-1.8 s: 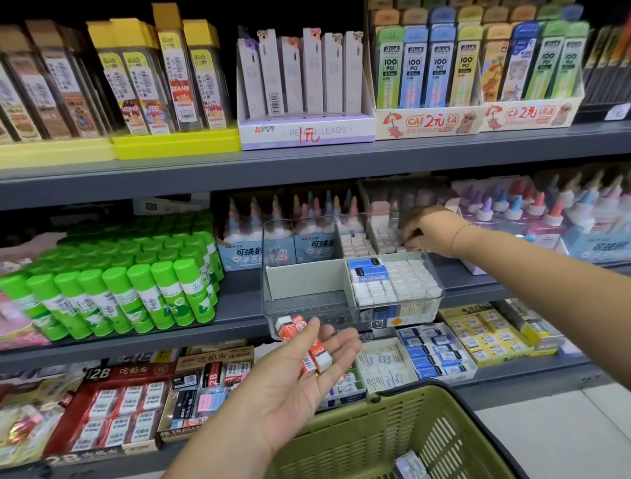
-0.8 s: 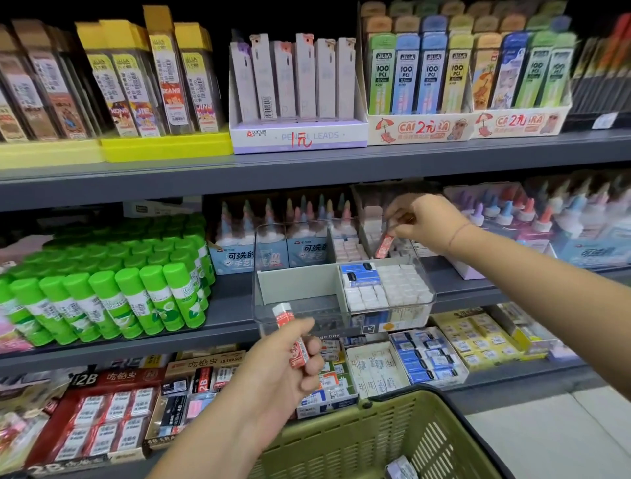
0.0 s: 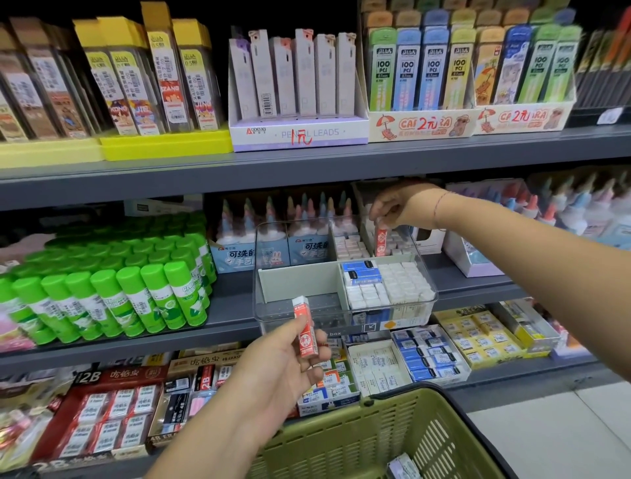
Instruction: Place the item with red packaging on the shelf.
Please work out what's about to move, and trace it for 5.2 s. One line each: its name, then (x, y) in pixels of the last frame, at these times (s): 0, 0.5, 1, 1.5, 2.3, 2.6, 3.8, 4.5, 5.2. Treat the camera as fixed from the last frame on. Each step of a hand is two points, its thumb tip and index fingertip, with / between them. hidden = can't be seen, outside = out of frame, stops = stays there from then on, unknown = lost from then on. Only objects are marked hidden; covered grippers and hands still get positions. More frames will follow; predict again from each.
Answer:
red and white eraser: (306, 328) (309, 327) (319, 329) (339, 322) (392, 240) hidden hidden hidden hidden
red and white eraser: hidden hidden hidden hidden hidden hidden outside (339, 444) (422, 238)
red and white eraser: hidden hidden hidden hidden hidden hidden outside (323, 429) (320, 309)
left hand: (309, 316)/(321, 327) (315, 317)/(325, 324) (325, 323)/(331, 324) (347, 323)/(345, 320) (336, 349)/(311, 293) (335, 354)/(312, 295) outside/(187, 449) (334, 448)/(323, 412) (322, 315)/(322, 318)
right hand: (382, 224)/(371, 221) (382, 221)/(376, 218) (381, 254)/(380, 257) (335, 315)/(333, 316) (391, 236)/(387, 228) (382, 249)/(380, 239) outside (327, 450)/(328, 414) (431, 225)/(433, 217)

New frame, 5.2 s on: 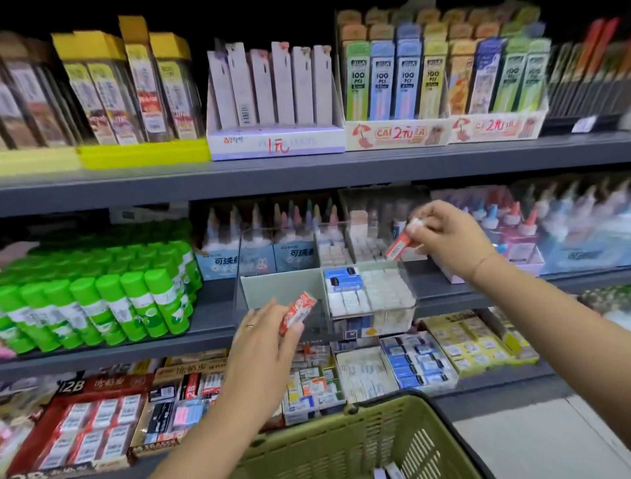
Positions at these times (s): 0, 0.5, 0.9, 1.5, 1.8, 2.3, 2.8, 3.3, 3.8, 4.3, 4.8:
red and white eraser: (402, 242) (386, 240) (379, 243) hidden hidden hidden hidden hidden hidden hidden hidden
red and white eraser: (298, 312) (300, 316) (299, 315) (300, 314) (313, 309) (386, 230) (384, 231) (386, 223) (391, 236) (385, 232) (392, 236)
left hand: (300, 318)/(300, 321) (298, 320)/(298, 303) (299, 319)/(302, 303) (301, 318)/(304, 314) (318, 316)/(324, 315) (315, 327)/(308, 288) (319, 337)/(309, 291) stops
right hand: (410, 230)/(412, 222) (388, 238)/(392, 233) (382, 243)/(377, 235) (374, 244)/(371, 246) (345, 255)/(339, 254) (384, 232)/(386, 230) (378, 224)/(372, 214) (379, 224)/(373, 215) (384, 240)/(381, 221) (379, 236)/(377, 226) (386, 240)/(382, 227)

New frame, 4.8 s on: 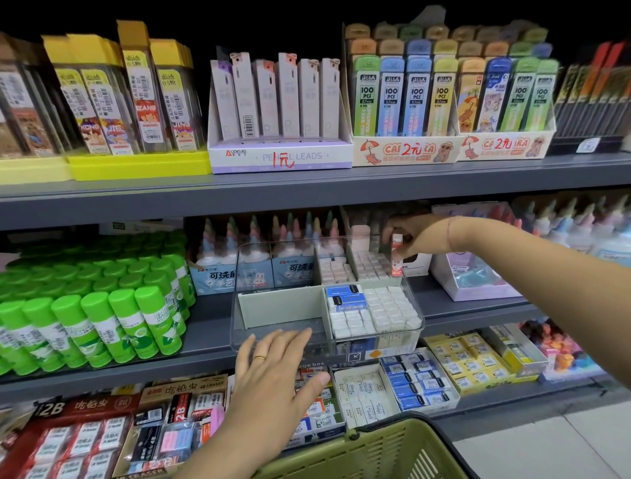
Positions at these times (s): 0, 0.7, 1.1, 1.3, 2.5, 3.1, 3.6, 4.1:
red and white eraser: (396, 255) (387, 250) (385, 252) (381, 258) (395, 256) (399, 257) (400, 253) (401, 250)
left hand: (322, 370)/(312, 311) (321, 369)/(312, 312) (322, 371)/(313, 312) (322, 370)/(313, 312) (321, 371)/(312, 313) (322, 369)/(311, 313) (324, 365)/(312, 314) (364, 310)/(355, 274)
right hand: (390, 258)/(385, 245) (382, 250)/(381, 242) (381, 257)/(377, 249) (385, 256)/(372, 258) (390, 260)/(391, 252) (395, 263)/(389, 262) (405, 280)/(399, 279) (403, 246)/(399, 238)

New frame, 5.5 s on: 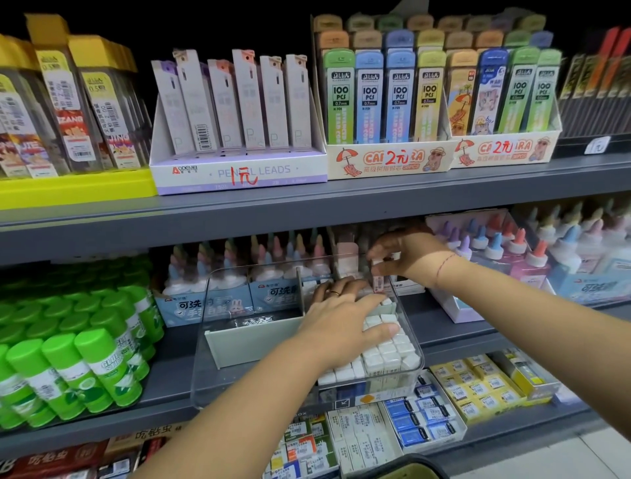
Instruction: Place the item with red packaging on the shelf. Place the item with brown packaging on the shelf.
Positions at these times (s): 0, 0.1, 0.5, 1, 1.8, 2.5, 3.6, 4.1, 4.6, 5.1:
left hand: (396, 323)/(385, 290) (396, 324)/(386, 290) (390, 329)/(380, 287) (349, 377)/(329, 299) (339, 377)/(321, 298) outside outside outside outside outside
right hand: (371, 269)/(368, 257) (373, 269)/(371, 260) (374, 271)/(368, 267) (385, 276)/(378, 266) (393, 315)/(393, 289) outside outside outside outside outside

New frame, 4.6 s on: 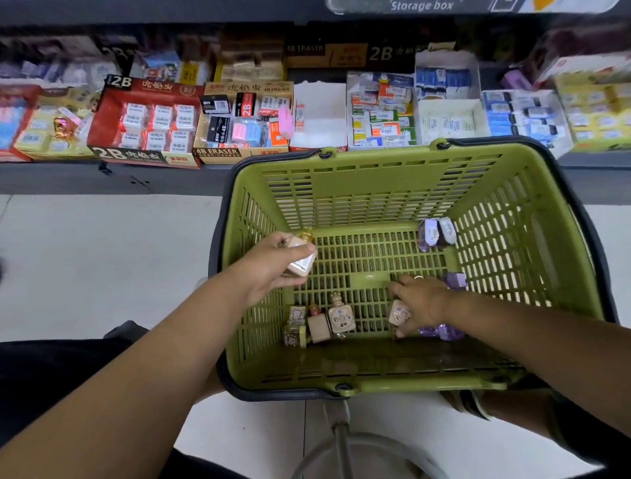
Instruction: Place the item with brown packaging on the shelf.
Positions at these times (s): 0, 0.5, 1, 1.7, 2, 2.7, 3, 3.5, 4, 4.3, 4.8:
brown bottle-shaped item: (300, 257) (305, 251) (292, 265) (297, 252) (297, 112) outside outside outside outside outside outside
brown bottle-shaped item: (399, 313) (338, 239) (302, 241) (306, 223) (323, 28) outside outside outside outside outside outside
brown bottle-shaped item: (341, 318) (341, 318) (341, 318) (343, 325) (405, 149) outside outside outside stops
left hand: (314, 251)/(305, 244) (309, 222)/(318, 240) (310, 222)/(313, 233) (311, 196)/(318, 214) outside/(356, 46) outside outside outside outside outside outside
right hand: (397, 337)/(388, 292) (336, 262)/(341, 234) (340, 295)/(338, 264) (337, 331)/(334, 302) (401, 167)/(396, 127) outside outside outside outside outside outside

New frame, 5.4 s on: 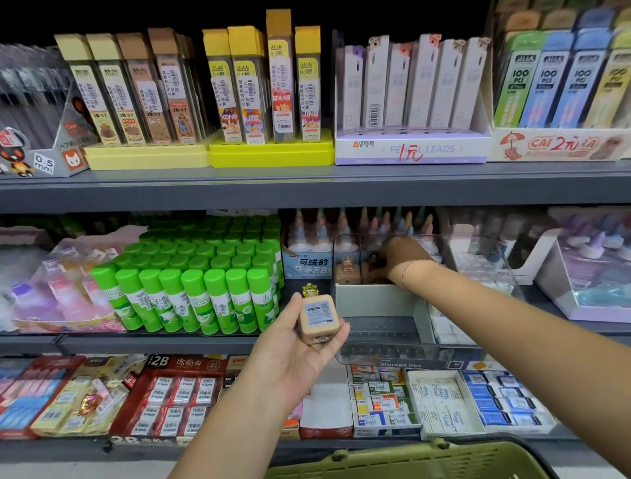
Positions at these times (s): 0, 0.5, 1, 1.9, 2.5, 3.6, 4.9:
brown bottle-shaped item: (318, 317) (328, 300) (370, 267) hidden hidden hidden hidden
left hand: (307, 290)/(327, 300) (311, 289)/(325, 282) (339, 314)/(318, 292) (340, 326)/(333, 300) outside/(248, 441) outside outside/(258, 457)
right hand: (381, 263)/(383, 260) (331, 246)/(347, 265) (360, 248)/(364, 238) (339, 274)/(346, 275) outside outside outside

